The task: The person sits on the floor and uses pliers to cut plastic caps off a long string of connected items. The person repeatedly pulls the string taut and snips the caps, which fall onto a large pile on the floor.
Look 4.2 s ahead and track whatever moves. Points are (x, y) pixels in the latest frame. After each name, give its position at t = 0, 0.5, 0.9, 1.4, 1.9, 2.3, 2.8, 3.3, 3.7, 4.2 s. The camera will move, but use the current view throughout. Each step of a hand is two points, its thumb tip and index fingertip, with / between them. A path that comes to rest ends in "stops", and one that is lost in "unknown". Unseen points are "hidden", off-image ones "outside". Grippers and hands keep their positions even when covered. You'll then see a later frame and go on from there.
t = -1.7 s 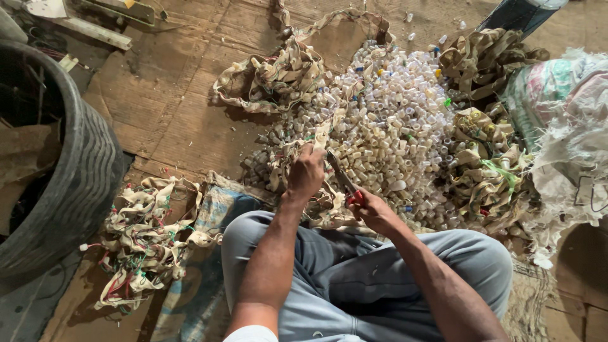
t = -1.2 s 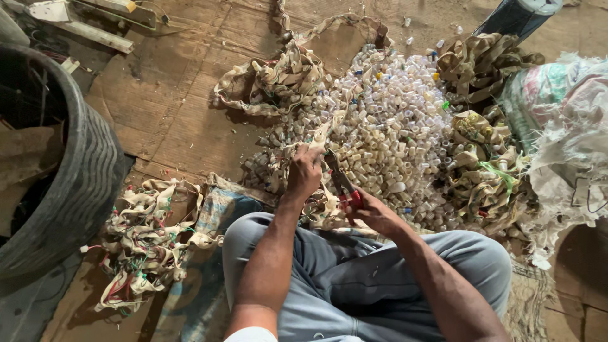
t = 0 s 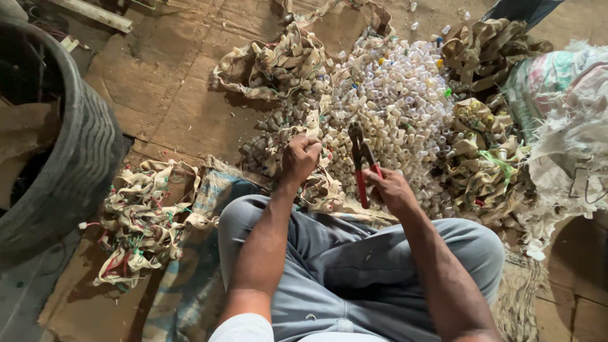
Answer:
red-handled pliers: (362, 161) (385, 139) (479, 132) (485, 137) (408, 138) (403, 137) (376, 142) (388, 143) (359, 144) (381, 135)
long beige wired strip with plastic caps: (312, 133) (362, 162) (406, 173) (340, 179) (309, 192) (348, 177) (350, 156) (339, 147) (348, 149) (349, 151)
left hand: (318, 145)/(318, 144) (358, 191)/(366, 183) (300, 204)/(315, 155) (245, 159)/(257, 139) (137, 232)/(119, 210) (120, 234)/(107, 212) (346, 152)/(349, 158) (346, 151)/(343, 146) (351, 156)/(348, 150) (355, 163)/(352, 154)
right hand: (367, 171)/(363, 181) (368, 163)/(374, 154) (444, 143)/(452, 139) (452, 148)/(462, 147) (381, 157)/(392, 147) (375, 157)/(387, 152) (356, 171)/(362, 165) (361, 164)/(368, 163) (354, 166)/(354, 163) (369, 155)/(367, 161)

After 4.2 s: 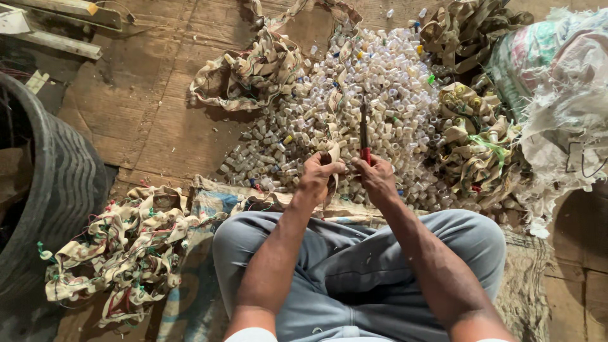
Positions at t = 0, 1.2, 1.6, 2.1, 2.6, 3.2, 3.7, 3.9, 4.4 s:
red-handled pliers: (364, 136) (343, 167) (333, 173) (331, 173) (333, 172) (338, 172) (375, 134) (375, 135) (371, 138)
long beige wired strip with plastic caps: (333, 154) (300, 141) (297, 140) (297, 140) (301, 141) (300, 140) (343, 153) (347, 157) (333, 152)
left hand: (341, 166)/(338, 157) (310, 147)/(302, 144) (306, 145)/(299, 141) (309, 147)/(301, 141) (311, 147)/(304, 141) (297, 137)/(302, 136) (342, 171)/(338, 167) (346, 173)/(340, 172) (341, 164)/(329, 152)
right hand: (354, 157)/(353, 163) (346, 185)/(344, 189) (343, 196)/(342, 198) (340, 197)/(340, 196) (335, 193)/(343, 184) (343, 190)/(341, 191) (358, 157)/(366, 146) (355, 158)/(367, 147) (352, 160)/(363, 149)

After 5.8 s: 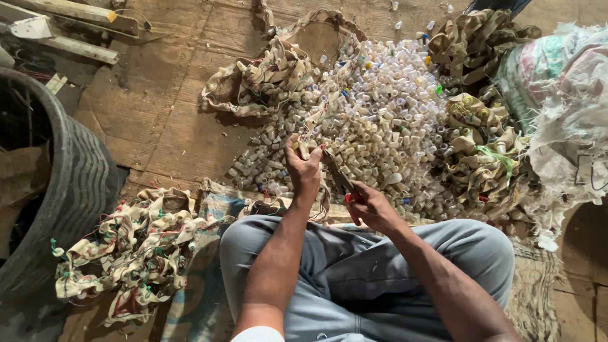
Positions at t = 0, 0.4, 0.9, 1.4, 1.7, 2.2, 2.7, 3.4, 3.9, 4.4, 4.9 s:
red-handled pliers: (341, 181) (342, 181) (341, 180) (344, 181) (344, 179) (344, 179) (343, 184) (351, 178) (355, 183) (376, 157) (361, 149)
long beige wired strip with plastic caps: (307, 147) (308, 147) (309, 147) (314, 147) (313, 146) (313, 144) (322, 144) (315, 141) (319, 149) (355, 158) (356, 170)
left hand: (319, 149)/(299, 134) (321, 151)/(302, 136) (322, 151)/(304, 136) (325, 154)/(312, 135) (326, 154)/(311, 133) (326, 154)/(310, 131) (328, 161)/(320, 131) (322, 156)/(310, 129) (321, 158)/(318, 142) (352, 173)/(355, 166) (353, 187)/(355, 180)
right hand: (348, 204)/(343, 185) (347, 203)/(343, 184) (347, 204)/(344, 180) (340, 200)/(348, 204) (338, 196)/(344, 204) (342, 196)/(349, 199) (346, 204)/(350, 211) (344, 191)/(350, 204) (346, 185)/(348, 194) (365, 166)/(366, 168) (356, 169)/(359, 154)

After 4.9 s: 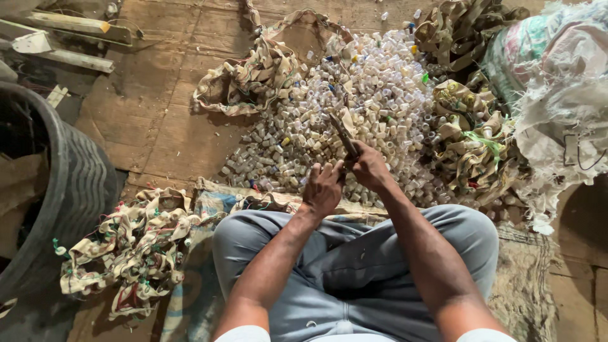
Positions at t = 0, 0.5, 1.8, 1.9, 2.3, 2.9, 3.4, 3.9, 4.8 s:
red-handled pliers: (346, 143) (351, 145) (344, 168) (346, 167) (341, 186) (336, 172) (339, 173) (346, 179) (359, 158)
long beige wired strip with plastic caps: (342, 163) (334, 170) (325, 156) (324, 155) (320, 152) (321, 147) (323, 148) (319, 149) (334, 162)
left hand: (340, 180)/(342, 173) (340, 176)/(331, 157) (317, 158)/(317, 156) (316, 157)/(316, 155) (309, 151)/(309, 148) (314, 152)/(313, 148) (317, 156)/(315, 148) (310, 150)/(309, 146) (330, 164)/(324, 162)
right hand: (343, 162)/(345, 147) (343, 165)/(345, 155) (338, 181)/(338, 176) (342, 179)/(341, 175) (338, 192)/(336, 197) (353, 195)/(341, 172) (350, 190)/(345, 181) (342, 184)/(349, 198) (345, 171)/(349, 168)

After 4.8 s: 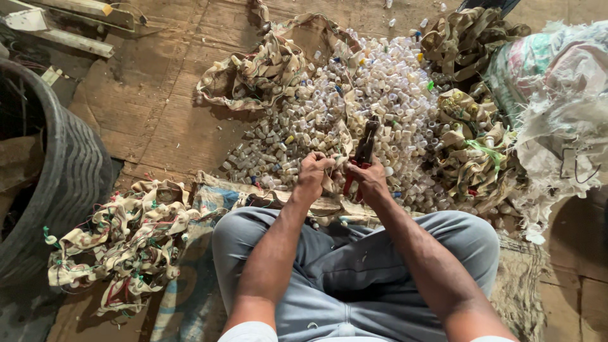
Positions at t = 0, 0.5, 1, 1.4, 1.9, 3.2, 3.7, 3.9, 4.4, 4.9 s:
red-handled pliers: (364, 155) (357, 149) (366, 150) (351, 165) (341, 170) (353, 176) (351, 177) (364, 160) (365, 162) (357, 172)
long beige wired strip with plastic caps: (338, 158) (340, 149) (333, 148) (322, 141) (319, 139) (319, 142) (317, 141) (326, 141) (340, 157) (340, 159)
left hand: (334, 160)/(329, 158) (338, 166)/(344, 154) (344, 162)/(344, 158) (324, 147)/(323, 146) (321, 143)/(321, 141) (313, 144)/(319, 147) (305, 140)/(310, 140) (326, 149)/(328, 146) (314, 152)/(314, 144) (333, 155)/(336, 152)
right hand: (349, 167)/(353, 165) (344, 166)/(349, 159) (351, 159)/(355, 156) (346, 174)/(344, 171) (348, 192)/(342, 184) (348, 179)/(352, 192) (347, 179)/(350, 190) (355, 165)/(351, 167) (351, 163)/(350, 159) (350, 172)/(345, 175)

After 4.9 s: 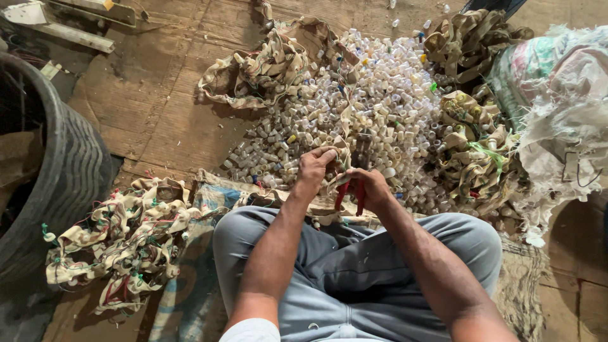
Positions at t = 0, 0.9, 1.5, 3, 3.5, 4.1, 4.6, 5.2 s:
red-handled pliers: (358, 171) (369, 177) (385, 144) (343, 170) (339, 175) (344, 176) (347, 182) (343, 170)
long beige wired strip with plastic caps: (341, 158) (327, 155) (336, 149) (310, 135) (310, 138) (313, 142) (320, 142) (313, 142)
left hand: (333, 153)/(336, 151) (328, 151)/(326, 144) (344, 168)/(342, 157) (311, 150)/(312, 135) (310, 152)/(314, 138) (314, 155)/(317, 149) (319, 163)/(327, 154) (311, 152)/(312, 147)
right hand: (351, 171)/(345, 174) (352, 173)/(354, 181) (368, 158)/(375, 154) (356, 197)/(351, 189) (352, 201)/(345, 193) (361, 198)/(356, 180) (364, 208)/(362, 205) (339, 186)/(346, 203)

